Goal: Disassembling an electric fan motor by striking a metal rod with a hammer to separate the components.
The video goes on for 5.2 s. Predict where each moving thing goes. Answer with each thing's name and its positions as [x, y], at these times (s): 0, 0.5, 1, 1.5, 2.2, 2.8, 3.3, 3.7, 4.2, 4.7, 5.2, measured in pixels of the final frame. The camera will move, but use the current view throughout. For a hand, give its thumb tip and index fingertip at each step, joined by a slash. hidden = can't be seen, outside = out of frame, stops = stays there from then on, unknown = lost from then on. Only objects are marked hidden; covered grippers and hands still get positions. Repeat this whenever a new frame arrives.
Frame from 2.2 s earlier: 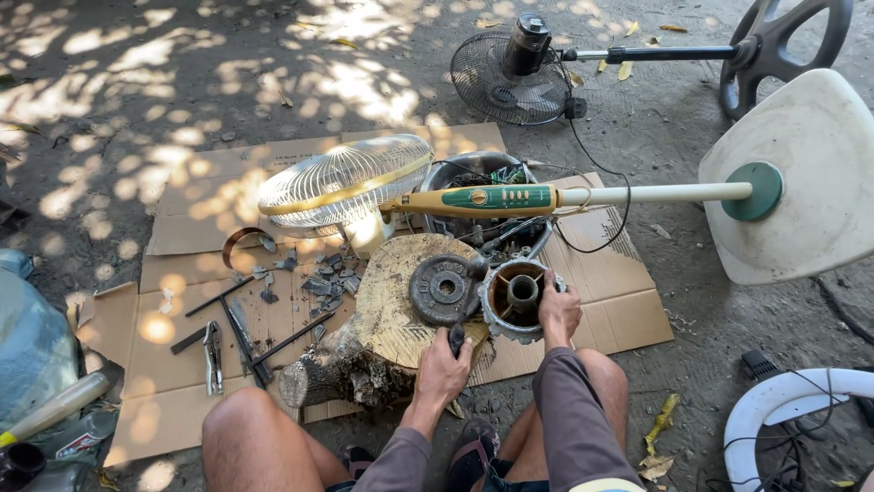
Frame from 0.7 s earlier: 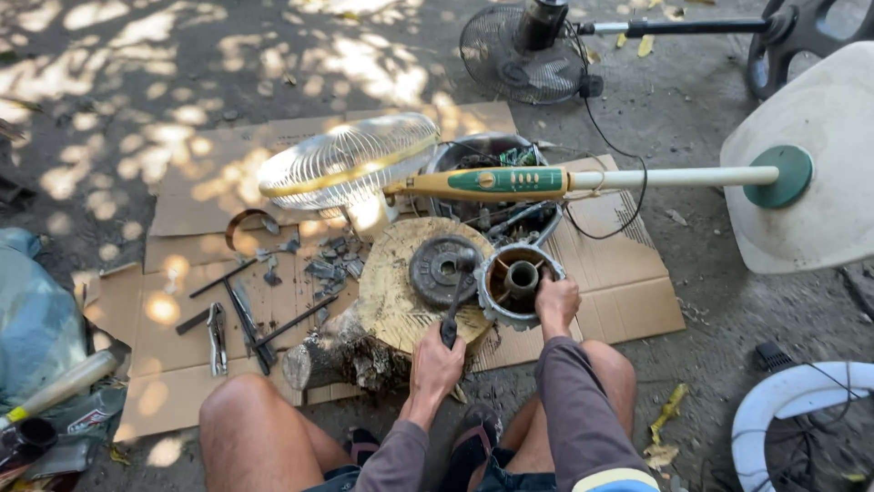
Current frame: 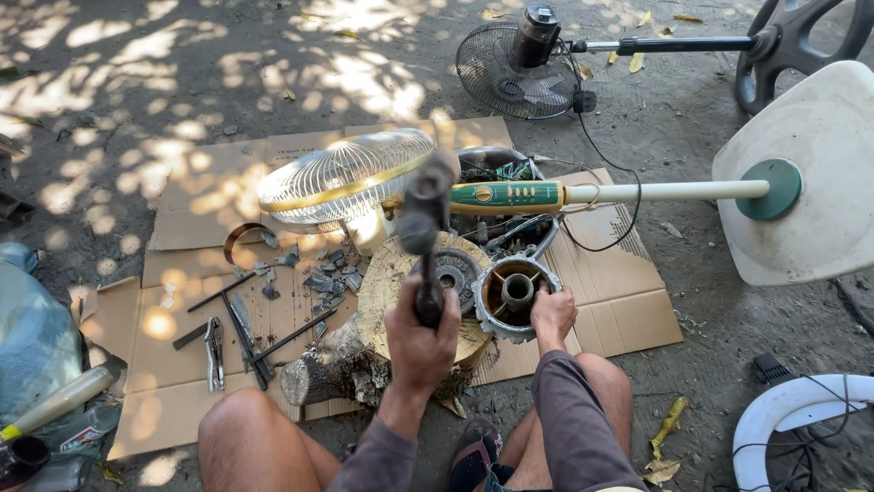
ball-peen hammer with dark handle: [426, 246] [449, 321] [447, 319] [463, 298] [441, 327] [441, 341] [385, 263] [445, 337] [416, 354] [412, 349] [411, 357]
round silver metal motor housing: [515, 295] [515, 297] [517, 297] [531, 295] [519, 305] [516, 304] [517, 298] [524, 299] [506, 296] [453, 306] [451, 322]
left hand: [451, 296]/[442, 291] [454, 362]/[448, 361] [457, 355]/[450, 354] [465, 339]/[454, 329] [444, 358]/[435, 356] [443, 370]/[441, 364] [447, 302]/[441, 309] [447, 371]/[443, 368] [427, 388]/[425, 395] stops
right hand: [540, 286]/[550, 296] [541, 286]/[550, 292] [546, 275]/[555, 288] [561, 271]/[562, 299] [549, 289]/[558, 300] [547, 291]/[553, 298] [544, 291]/[553, 298] [555, 299]/[558, 301] [538, 289]/[542, 279] [483, 322]/[470, 298] [467, 349]/[471, 302]

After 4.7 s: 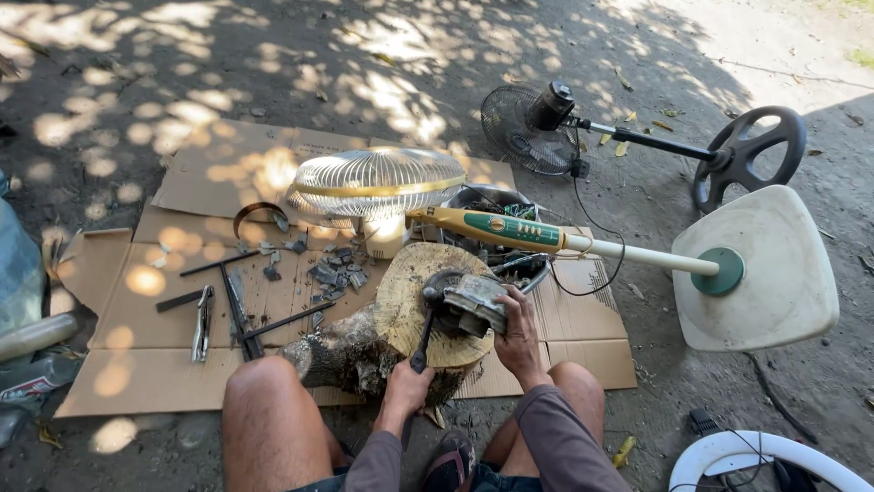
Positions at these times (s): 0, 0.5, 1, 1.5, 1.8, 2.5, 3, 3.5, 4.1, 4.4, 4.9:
round silver metal motor housing: [477, 305] [472, 320] [472, 321] [465, 327] [466, 330] [464, 330] [503, 291] [475, 305] [475, 297] [473, 296] [460, 288]
left hand: [429, 374]/[427, 381] [430, 374]/[427, 381] [426, 377]/[425, 383] [426, 371]/[424, 379] [425, 374]/[423, 381] [424, 373]/[422, 379] [428, 376]/[426, 383] [425, 372]/[425, 379] [428, 369]/[428, 376] [416, 352]/[423, 371] [441, 361]/[436, 345]
right hand: [499, 325]/[497, 299] [480, 348]/[496, 303] [470, 359]/[495, 313] [462, 374]/[486, 322] [460, 375]/[495, 315] [461, 376]/[491, 312] [478, 334]/[527, 278] [471, 324]/[508, 282] [456, 329]/[490, 287] [456, 324]/[501, 283] [440, 320]/[491, 268]

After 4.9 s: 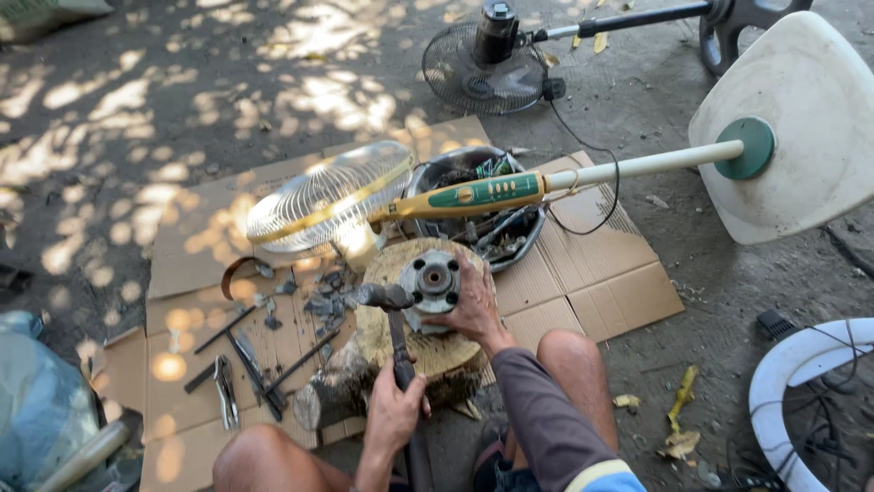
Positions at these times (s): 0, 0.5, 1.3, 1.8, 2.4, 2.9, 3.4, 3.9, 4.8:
ball-peen hammer with dark handle: [399, 347] [410, 309] [430, 301] [410, 297] [374, 272] [415, 296] [371, 334] [401, 292] [300, 280]
left hand: [423, 375]/[419, 357] [417, 328]/[413, 323] [425, 317]/[417, 322] [414, 325]/[409, 332] [401, 304]/[402, 306] [410, 308]/[408, 308] [387, 356]/[388, 365] [410, 312]/[411, 330] [299, 275]/[266, 255]
right hand: [424, 325]/[457, 252] [414, 318]/[457, 252] [413, 309]/[446, 252] [411, 314]/[452, 253] [404, 314]/[443, 252] [410, 312]/[450, 251] [412, 313]/[453, 254] [430, 313]/[467, 253] [420, 306]/[463, 250]

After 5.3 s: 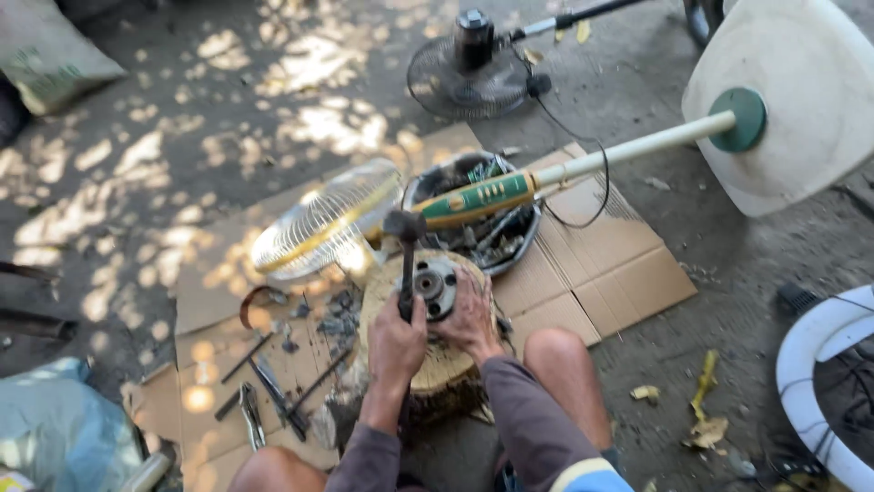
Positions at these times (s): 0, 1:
ball-peen hammer with dark handle: [407, 273] [415, 290]

